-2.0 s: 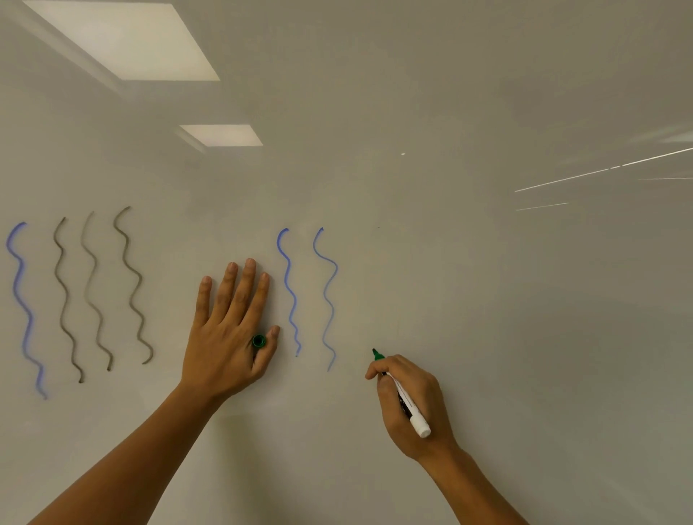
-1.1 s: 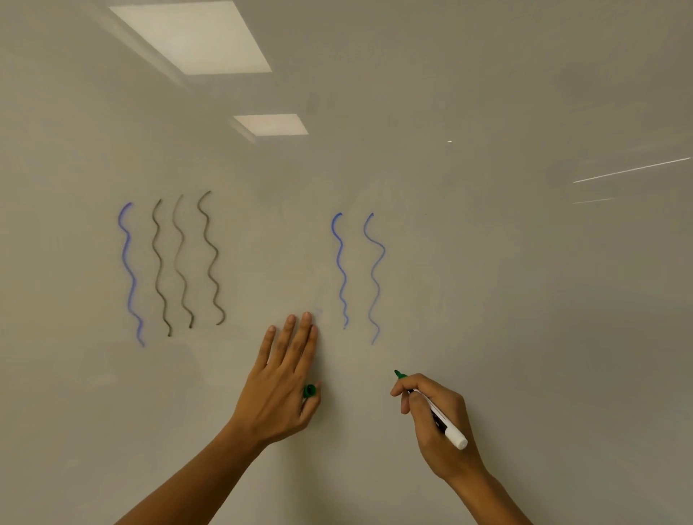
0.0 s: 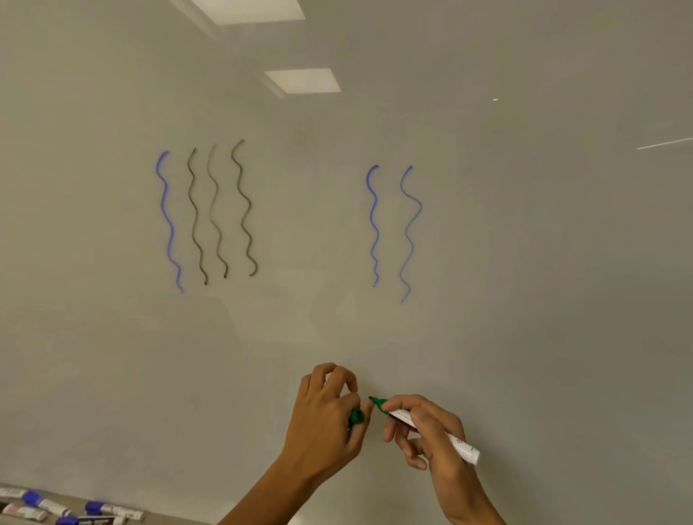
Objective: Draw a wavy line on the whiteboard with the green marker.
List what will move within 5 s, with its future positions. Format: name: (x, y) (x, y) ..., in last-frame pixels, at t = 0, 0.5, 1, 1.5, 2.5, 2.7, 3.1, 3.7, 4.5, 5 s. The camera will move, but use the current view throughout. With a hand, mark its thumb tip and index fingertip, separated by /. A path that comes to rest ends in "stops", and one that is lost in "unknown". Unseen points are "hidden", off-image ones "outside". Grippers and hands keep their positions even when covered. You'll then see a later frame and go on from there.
green marker: (426, 430) (421, 471) (415, 509) (415, 524) outside outside outside outside outside outside
green marker cap: (355, 417) (358, 456) (370, 506) (372, 516) outside outside outside outside outside outside
left hand: (366, 402)/(350, 423) (374, 443)/(356, 461) (387, 497)/(383, 495) (380, 493)/(390, 475) outside outside outside outside outside outside
right hand: (411, 415)/(382, 417) (404, 462)/(375, 475) (384, 511)/(401, 510) outside outside outside outside outside outside outside

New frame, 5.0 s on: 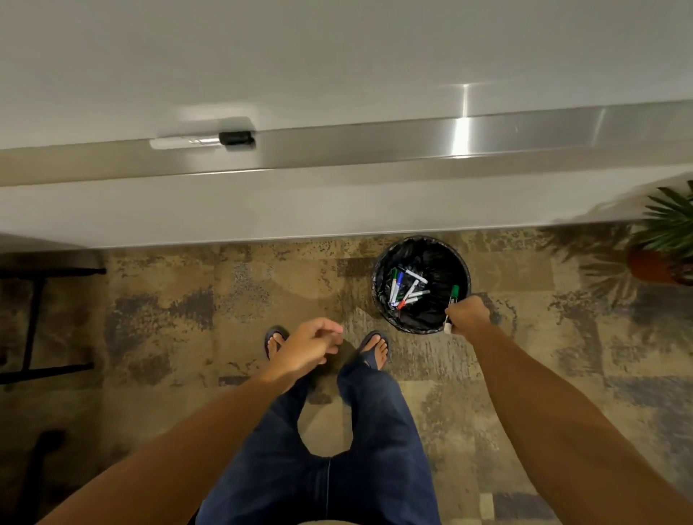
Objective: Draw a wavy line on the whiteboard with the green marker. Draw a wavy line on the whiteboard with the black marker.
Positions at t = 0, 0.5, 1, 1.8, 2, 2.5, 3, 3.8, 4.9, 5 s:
green marker: (452, 308) (425, 295) hidden hidden hidden hidden hidden hidden hidden hidden
black marker with white barrel: (202, 141) (202, 141) (202, 141) (202, 141) (202, 141) (202, 140) (181, 136) outside hidden hidden
black marker cap: (236, 139) (236, 139) (236, 139) (236, 139) (236, 139) (259, 135) (197, 141) (15, 159) hidden hidden
left hand: (334, 333)/(342, 332) (335, 330)/(342, 328) (315, 323)/(321, 316) (204, 260)/(213, 251) (185, 242)/(194, 234) (123, 189)/(133, 185) (119, 183)/(125, 171) outside unknown
right hand: (451, 313)/(454, 317) (461, 329)/(463, 329) (431, 329)/(433, 324) (271, 181)/(264, 170) (219, 162)/(211, 142) (188, 153)/(180, 136) (180, 156)/(167, 123) outside unknown

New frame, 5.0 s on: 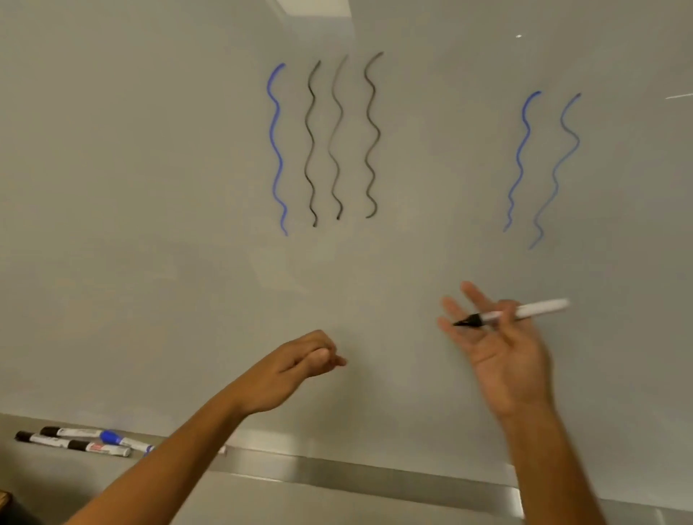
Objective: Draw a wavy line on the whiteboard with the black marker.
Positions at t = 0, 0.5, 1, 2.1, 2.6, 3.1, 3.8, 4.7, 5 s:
black marker with white barrel: (512, 314) (485, 202) (468, 136) (435, 185) (441, 245) (437, 260) (404, 349) (369, 450) (374, 465)
black marker cap: hidden (227, 207) (217, 152) (227, 151) (226, 152) (200, 155) (242, 326) (313, 440) (329, 445)
left hand: (332, 345)/(340, 365) (242, 185)/(227, 221) (220, 123)/(213, 109) (236, 130)/(197, 92) (236, 131)/(199, 98) (216, 143)/(211, 123) (264, 310)/(259, 331) (320, 443)/(318, 441) (332, 448)/(334, 443)
right hand: (486, 302)/(484, 309) (457, 189)/(457, 183) (454, 120)/(447, 116) (420, 179)/(424, 161) (426, 241)/(427, 220) (421, 253)/(417, 238) (405, 339)/(378, 336) (360, 432)/(344, 436) (368, 448)/(348, 445)

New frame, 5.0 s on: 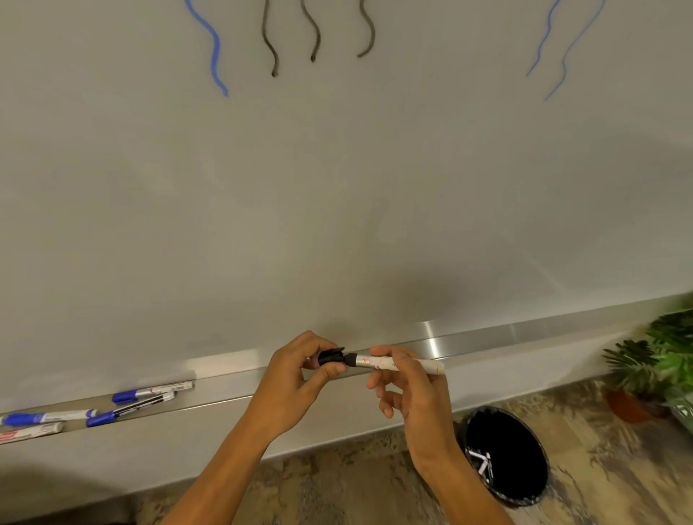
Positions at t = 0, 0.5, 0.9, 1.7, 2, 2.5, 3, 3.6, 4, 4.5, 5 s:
black marker with white barrel: (390, 364) (398, 365) (457, 372) (642, 413) (636, 379) (617, 312) (631, 336) (620, 401) (587, 420) (583, 424) (556, 412)
black marker cap: (331, 357) (355, 362) (400, 361) (543, 399) (542, 374) (539, 334) (558, 353) (558, 401) (551, 421) hidden hidden
left hand: (344, 362)/(344, 356) (369, 370)/(371, 362) (413, 369)/(423, 365) (533, 331)/(552, 349) (537, 313)/(567, 340) (543, 284)/(570, 320) (573, 308)/(589, 324) (527, 378)/(526, 384) (514, 403)/(515, 407) (507, 420)/(512, 421) (523, 426)/(527, 432)
right hand: (396, 355)/(368, 357) (414, 365)/(409, 366) (461, 380)/(457, 376) (595, 413)/(582, 400) (584, 388)/(571, 378) (571, 339)/(562, 335) (571, 374)/(566, 373) (574, 431)/(570, 427) (554, 448)/(555, 448) (560, 453)/(565, 456) (573, 462)/(576, 468)

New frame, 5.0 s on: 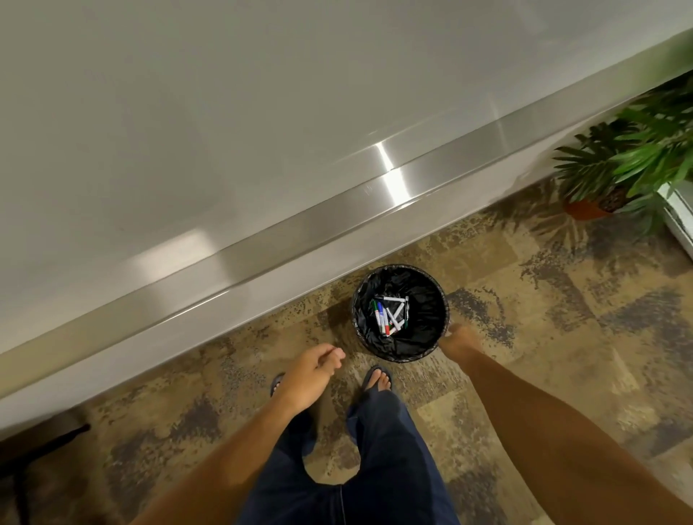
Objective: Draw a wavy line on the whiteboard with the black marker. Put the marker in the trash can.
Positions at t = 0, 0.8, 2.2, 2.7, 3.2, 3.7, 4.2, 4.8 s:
left hand: (338, 353)/(346, 357) (249, 370)/(263, 364) outside outside outside outside outside outside
right hand: (442, 341)/(447, 343) (340, 343)/(333, 332) outside outside outside outside outside outside

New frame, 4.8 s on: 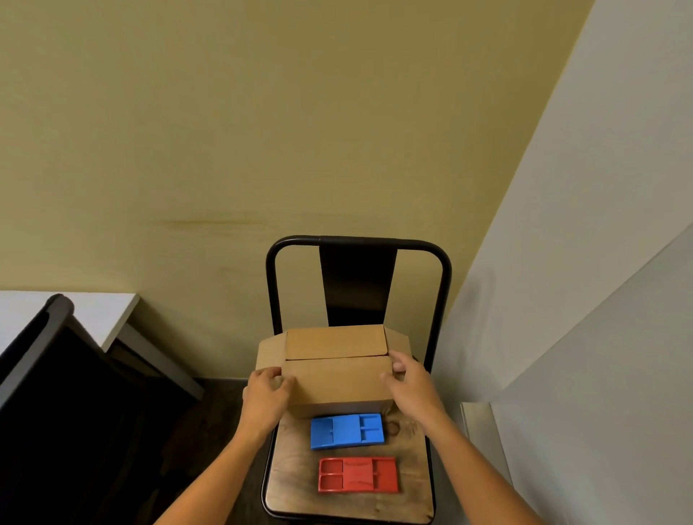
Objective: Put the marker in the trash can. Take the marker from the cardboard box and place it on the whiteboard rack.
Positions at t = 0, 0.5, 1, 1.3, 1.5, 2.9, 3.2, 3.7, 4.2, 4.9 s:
cardboard box: (338, 371) (340, 373) (339, 389) (339, 385) (337, 381) stops
pair of white markers: hidden (325, 372) (325, 372) (325, 372) (325, 372) hidden hidden (332, 360) (319, 363) outside
blue-capped marker: hidden (364, 403) (364, 403) (364, 403) (364, 403) (351, 412) (350, 404) (366, 390) (389, 404) outside
left hand: (291, 377)/(284, 371) (269, 400)/(290, 391) (320, 387)/(324, 383) (316, 382)/(328, 341) (317, 357)/(324, 312) (328, 372)/(334, 355) (333, 370)/(334, 362) (339, 371)/(342, 375) (344, 370)/(340, 380) (426, 513)/outside
right hand: (384, 373)/(387, 349) (398, 412)/(386, 407) (369, 403)/(365, 390) (381, 415)/(362, 399) (385, 413)/(355, 395) (369, 396)/(366, 389) (366, 396)/(363, 391) (372, 398)/(372, 403) (374, 403)/(378, 401) outside

